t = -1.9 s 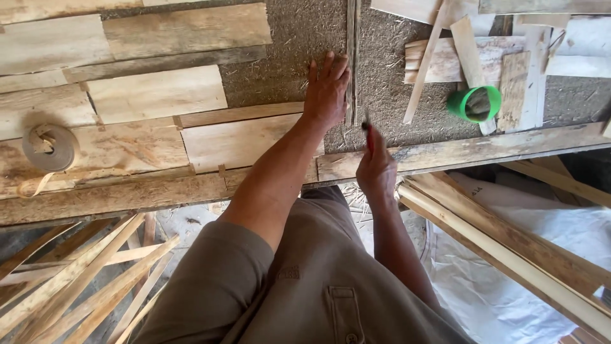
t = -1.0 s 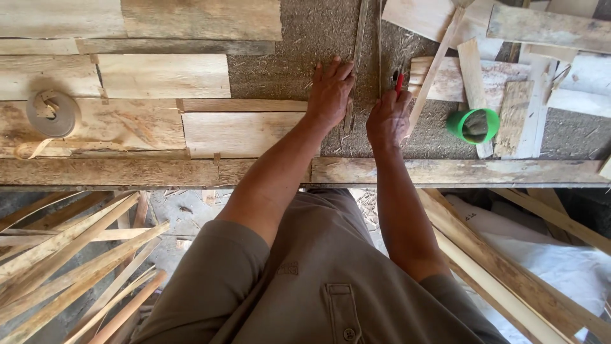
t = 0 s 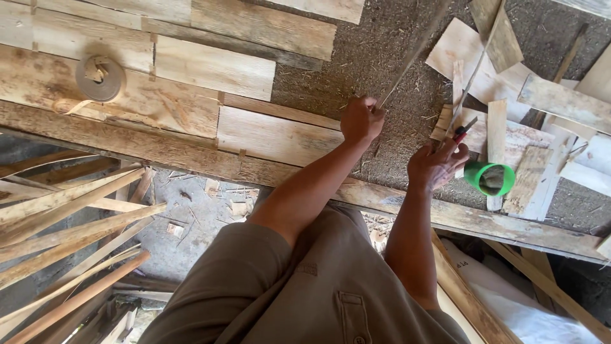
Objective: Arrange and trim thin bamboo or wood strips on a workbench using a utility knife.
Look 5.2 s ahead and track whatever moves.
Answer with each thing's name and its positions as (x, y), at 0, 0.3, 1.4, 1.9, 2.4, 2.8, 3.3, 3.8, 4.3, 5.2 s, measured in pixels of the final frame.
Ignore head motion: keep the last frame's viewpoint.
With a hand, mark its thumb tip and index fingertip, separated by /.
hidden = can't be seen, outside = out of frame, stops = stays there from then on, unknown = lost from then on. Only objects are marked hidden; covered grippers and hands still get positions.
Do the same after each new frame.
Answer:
red utility knife: (458, 138) (457, 137) (420, 84) (298, 31) (287, 22) (291, 23) (292, 22) (297, 26) (308, 28) (324, 29)
narrow grey-brown wood strip: (412, 59) (414, 65) (336, 97) stops
long thin wood sliver: (478, 65) (476, 62) (430, 33) stops
left hand: (378, 114)/(377, 114) (357, 109)/(358, 101) (252, 37)/(248, 8) (254, 38)/(252, 12) (252, 35)/(248, 10) stops
right hand: (431, 146)/(448, 140) (438, 143)/(451, 139) (415, 90)/(415, 77) (303, 26)/(299, 31) (297, 16)/(289, 18) (301, 17)/(295, 20) (309, 24)/(298, 21) (315, 25)/(303, 24) (323, 22)/(310, 25) (340, 27)/(323, 27)

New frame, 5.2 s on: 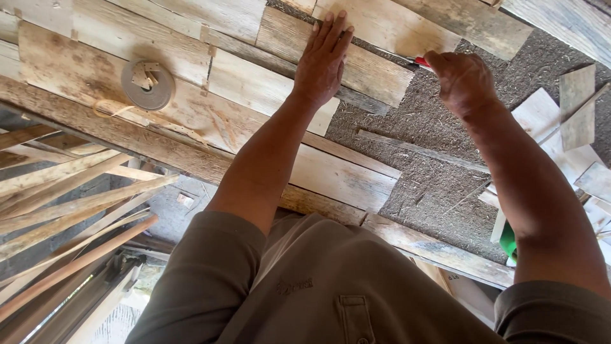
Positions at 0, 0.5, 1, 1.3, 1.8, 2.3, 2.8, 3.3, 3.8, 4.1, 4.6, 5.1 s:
red utility knife: (424, 62) (444, 76) (512, 124) (526, 122) stops
narrow grey-brown wood strip: (424, 151) (424, 151) (424, 151) (424, 151) (424, 151) (424, 151) (439, 156) (441, 131) (363, 49) (355, 42) (352, 40) (358, 43)
left hand: (344, 53)/(351, 23) (343, 54)/(351, 24) (343, 52)/(353, 23) (344, 51)/(354, 23) (344, 50)/(352, 23) (344, 50)/(354, 23) (341, 52)/(353, 21) (335, 46)/(341, 15) (274, 40)/(267, 17) (273, 42)/(268, 19) (270, 52)/(277, 8) (275, 56)/(282, 9)
right hand: (446, 69)/(427, 64) (465, 83)/(446, 78) (515, 130)/(516, 111) (436, 72)/(434, 78) (433, 80)/(438, 77) (424, 61)/(420, 66) (435, 159)/(442, 144) (448, 125)/(445, 127) (367, 53)/(369, 47) (357, 43)/(359, 39) (352, 44)/(355, 37) (393, 60)/(396, 55)

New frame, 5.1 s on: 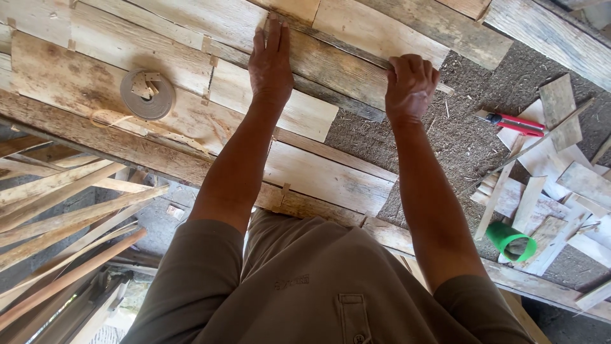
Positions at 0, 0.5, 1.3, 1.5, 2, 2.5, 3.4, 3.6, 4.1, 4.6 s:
narrow grey-brown wood strip: (358, 52) (372, 55) (369, 55) (369, 55) (364, 55) (357, 52) (368, 56) stops
left hand: (275, 65)/(282, 20) (277, 61)/(286, 19) (275, 60)/(287, 19) (276, 60)/(287, 19) (275, 62)/(286, 21) (274, 62)/(282, 21) (368, 92)/(381, 62) (367, 90)/(380, 60) (367, 92)/(379, 61) (363, 85)/(382, 57)
right hand: (390, 67)/(392, 63) (433, 82)/(437, 79) (431, 85)/(435, 88) (432, 86)/(435, 88) (419, 84)/(425, 81) (354, 95)/(384, 63) (367, 98)/(388, 64) (370, 98)/(402, 68) (378, 97)/(413, 71) (424, 89)/(435, 82)

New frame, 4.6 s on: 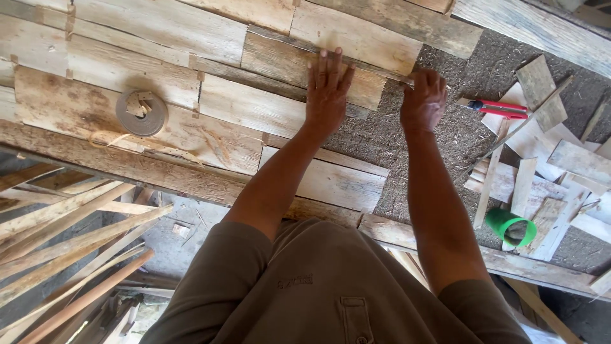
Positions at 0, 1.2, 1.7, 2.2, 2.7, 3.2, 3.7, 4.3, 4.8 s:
left hand: (341, 88)/(353, 59) (345, 90)/(331, 56) (344, 91)/(330, 57) (346, 92)/(330, 54) (347, 94)/(330, 55) (348, 95)/(329, 57) (348, 95)/(330, 54) (346, 94)/(339, 55) (346, 95)/(339, 56)
right hand: (401, 85)/(410, 78) (407, 83)/(414, 77) (405, 82)/(414, 77) (406, 83)/(413, 80) (407, 82)/(414, 81) (406, 82)/(413, 83) (406, 82)/(410, 86) (366, 84)/(387, 52) (367, 84)/(387, 51)

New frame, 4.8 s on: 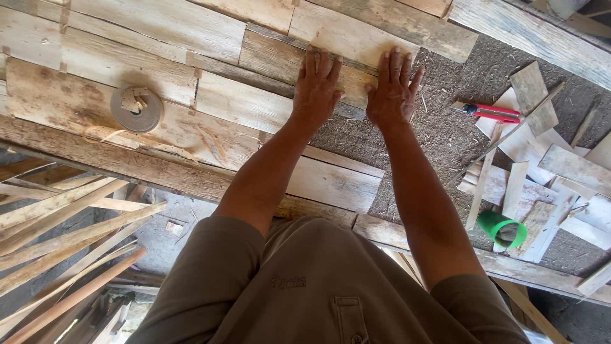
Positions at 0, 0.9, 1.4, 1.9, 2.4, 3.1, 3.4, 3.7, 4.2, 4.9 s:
red utility knife: (491, 113) (491, 113) (491, 113) (491, 113) (491, 113) (491, 113) (498, 112) (484, 116) (405, 101) (383, 96)
left hand: (344, 94)/(338, 54) (319, 69)/(281, 31) (320, 69)/(282, 29) (319, 70)/(280, 29) (320, 65)/(290, 28) (372, 97)/(378, 64) (372, 94)/(379, 62) (374, 95)/(380, 65) (373, 92)/(383, 63) (364, 93)/(383, 66)
right hand: (365, 83)/(385, 51) (350, 86)/(357, 54) (349, 87)/(358, 54) (380, 88)/(394, 65) (379, 91)/(393, 69) (426, 104)/(437, 70) (486, 121)/(488, 101) (492, 113)/(489, 114) (408, 104)/(411, 102) (379, 116)/(394, 88)

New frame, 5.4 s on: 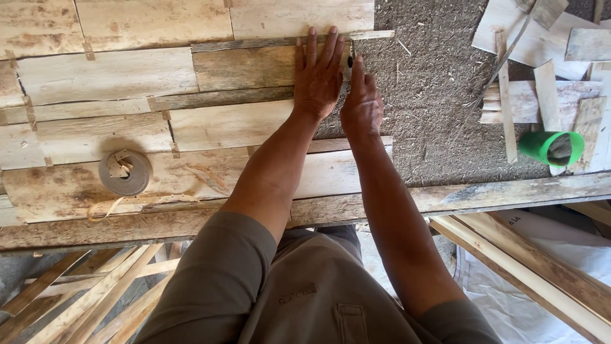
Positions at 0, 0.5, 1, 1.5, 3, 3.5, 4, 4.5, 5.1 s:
red utility knife: (353, 67) (356, 62) (354, 61) (352, 61) (355, 61) (423, 72) (430, 86) stops
right hand: (358, 93)/(364, 54) (362, 83)/(364, 53) (358, 81)/(364, 50) (359, 87)/(360, 48) (367, 76)/(361, 52) (424, 79)/(425, 63) (393, 46)/(393, 34) (384, 36)/(387, 34) (449, 45)/(453, 32)

